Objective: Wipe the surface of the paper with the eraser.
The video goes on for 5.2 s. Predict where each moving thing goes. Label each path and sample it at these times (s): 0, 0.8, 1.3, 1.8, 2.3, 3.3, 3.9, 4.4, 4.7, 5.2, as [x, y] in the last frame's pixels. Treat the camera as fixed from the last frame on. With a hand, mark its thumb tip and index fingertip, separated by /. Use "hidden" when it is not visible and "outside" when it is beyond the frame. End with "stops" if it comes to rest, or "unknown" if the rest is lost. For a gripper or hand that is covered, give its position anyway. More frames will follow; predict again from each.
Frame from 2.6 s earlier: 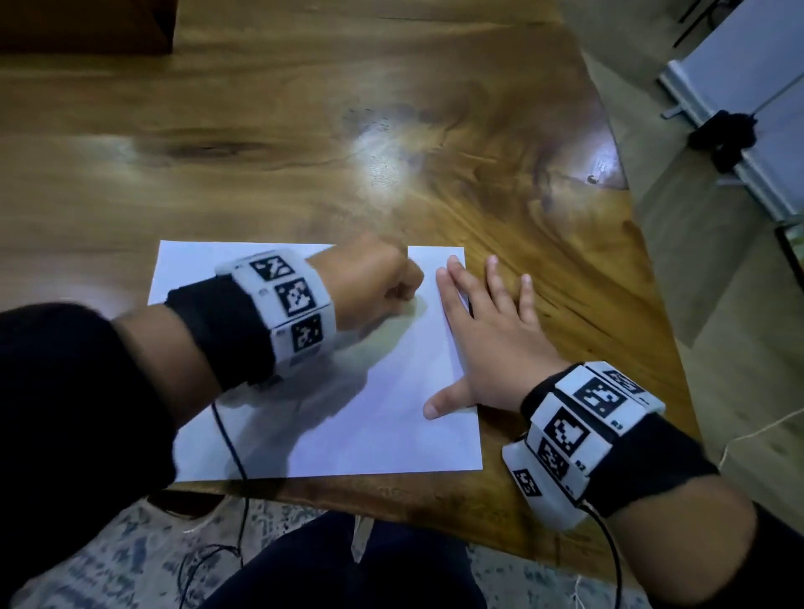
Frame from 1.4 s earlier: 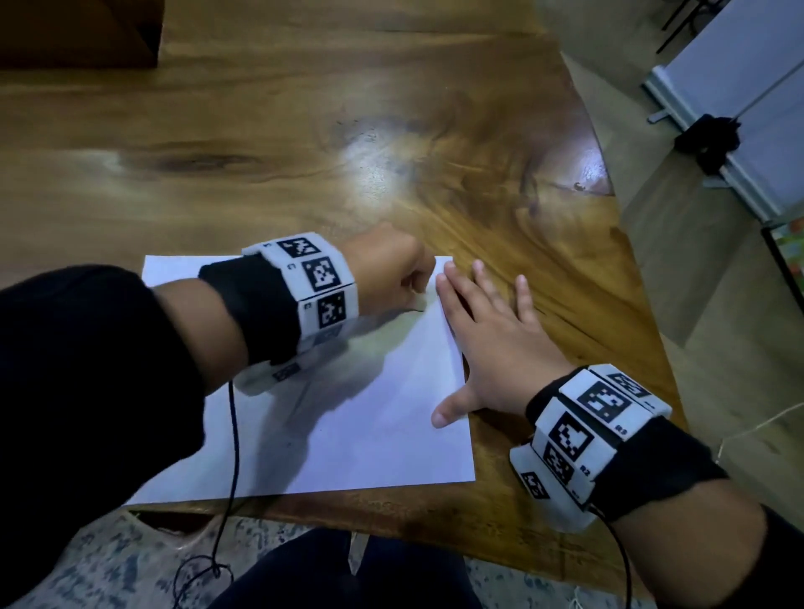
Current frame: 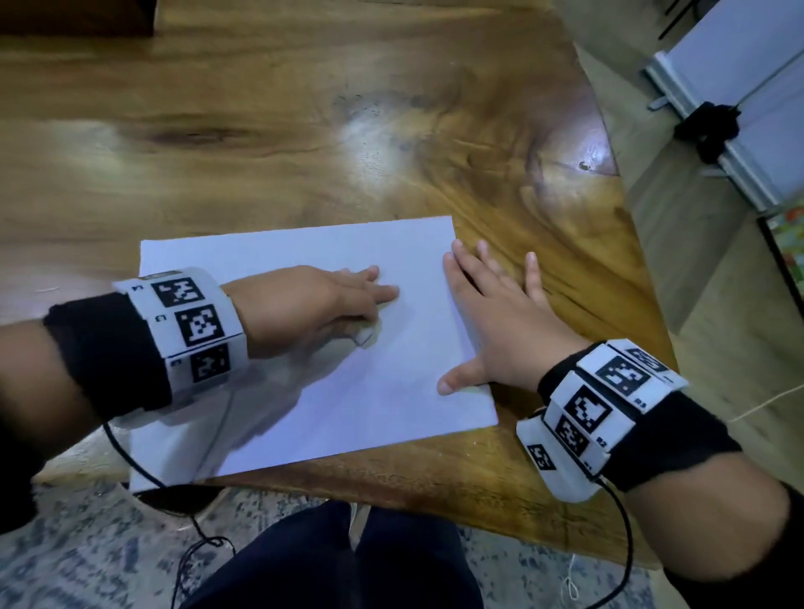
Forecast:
white sheet of paper: [305, 344] [311, 313] [316, 333] [318, 352] stops
small white eraser: [366, 333] [367, 261] [348, 291] [347, 278] [384, 238] [378, 255] [391, 255] [402, 245] [389, 332] [427, 248]
left hand: [373, 330]/[390, 318] [357, 241]/[368, 239] [331, 287]/[343, 291] [342, 276]/[352, 276] [393, 234]/[385, 229] [387, 246]/[376, 236] [400, 245]/[397, 241] [409, 233]/[405, 235] [387, 321]/[379, 326] [424, 234]/[431, 232]
right hand: [429, 393]/[444, 250] [433, 328]/[434, 230] [427, 332]/[433, 226] [431, 326]/[434, 229] [403, 352]/[437, 233] [401, 359]/[414, 230] [403, 360]/[414, 229] [403, 358]/[414, 229] [404, 356]/[417, 230] [413, 368]/[453, 241]

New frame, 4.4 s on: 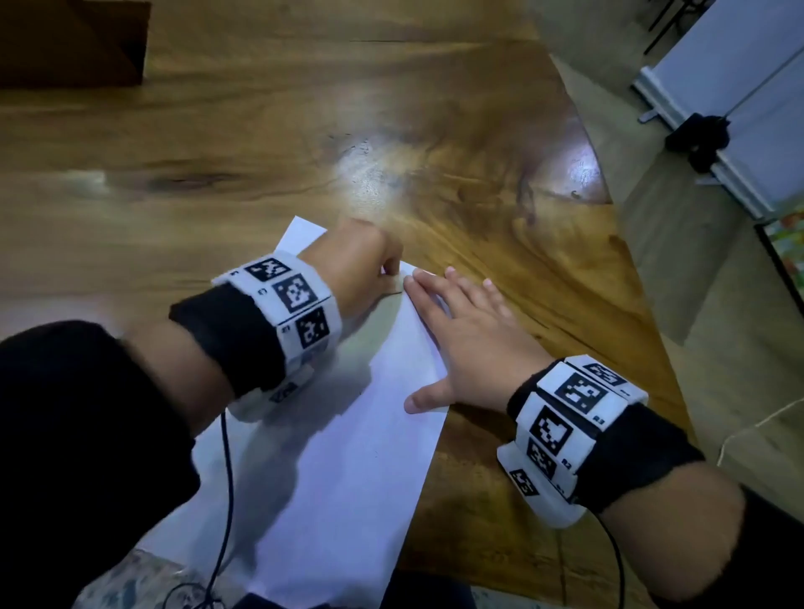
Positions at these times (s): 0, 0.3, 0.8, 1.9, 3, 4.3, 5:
small white eraser: [393, 285] [383, 377] [419, 287] [399, 380] [412, 374] [437, 298] [386, 449]
left hand: [400, 273]/[397, 274] [381, 365]/[372, 371] [415, 274]/[423, 270] [404, 369]/[403, 369] [407, 357]/[416, 362] [435, 290]/[439, 286] [367, 440]/[371, 438]
right hand: [398, 403]/[405, 268] [399, 401]/[408, 269] [409, 414]/[446, 279] [407, 415]/[450, 280] [409, 420]/[462, 282] stops

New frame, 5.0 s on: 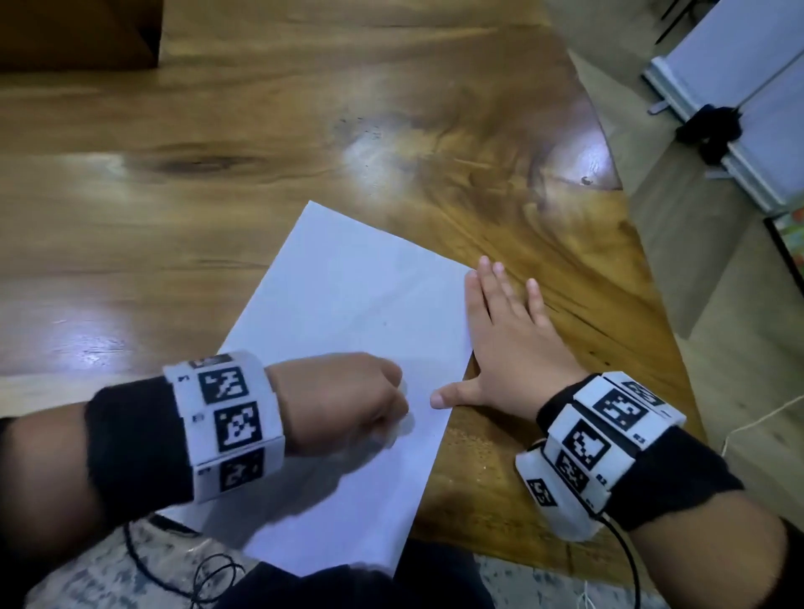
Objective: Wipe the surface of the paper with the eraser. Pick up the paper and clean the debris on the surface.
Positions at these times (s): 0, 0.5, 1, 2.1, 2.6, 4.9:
white sheet of paper: [327, 389] [327, 389] [327, 389] [327, 389] [324, 387] outside
small white eraser: [398, 426] [394, 390] [407, 370] [358, 181] [357, 181] hidden
left hand: [379, 416]/[383, 415] [369, 382]/[374, 393] [404, 360]/[403, 362] [342, 171]/[348, 160] [226, 411]/[249, 442] outside
right hand: [420, 401]/[473, 268] [420, 401]/[473, 268] [420, 400]/[473, 266] [432, 333]/[466, 254] [456, 292]/[464, 279] [125, 558]/[112, 588]

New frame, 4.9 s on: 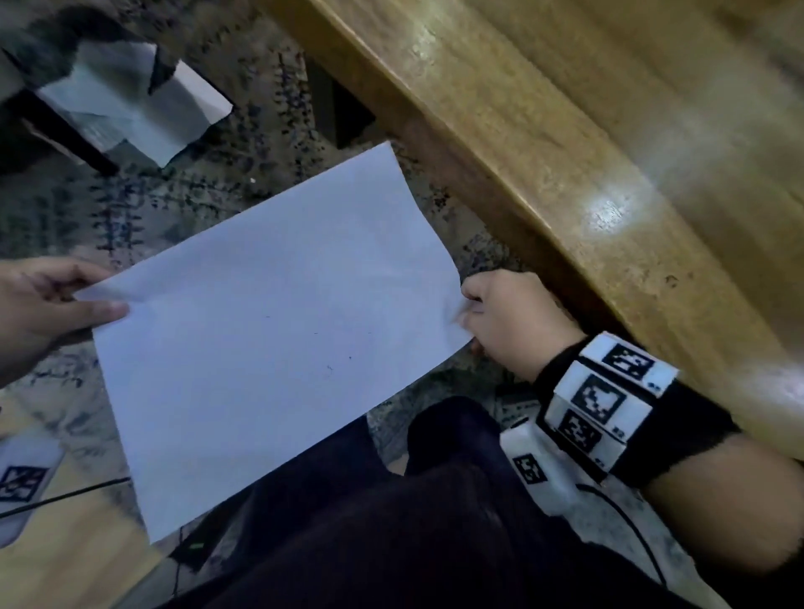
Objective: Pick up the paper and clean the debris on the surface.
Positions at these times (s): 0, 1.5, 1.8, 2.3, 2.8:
white sheet of paper: [276, 337] [325, 310] [324, 316] [319, 313] [327, 309]
left hand: [109, 312]/[104, 295] [268, 326]/[289, 312] [275, 326]/[297, 308] [269, 324]/[288, 316] [268, 321]/[285, 307]
right hand: [475, 308]/[490, 320] [302, 322]/[301, 288] [312, 304]/[318, 271] [304, 312]/[302, 280] [299, 343]/[289, 301]

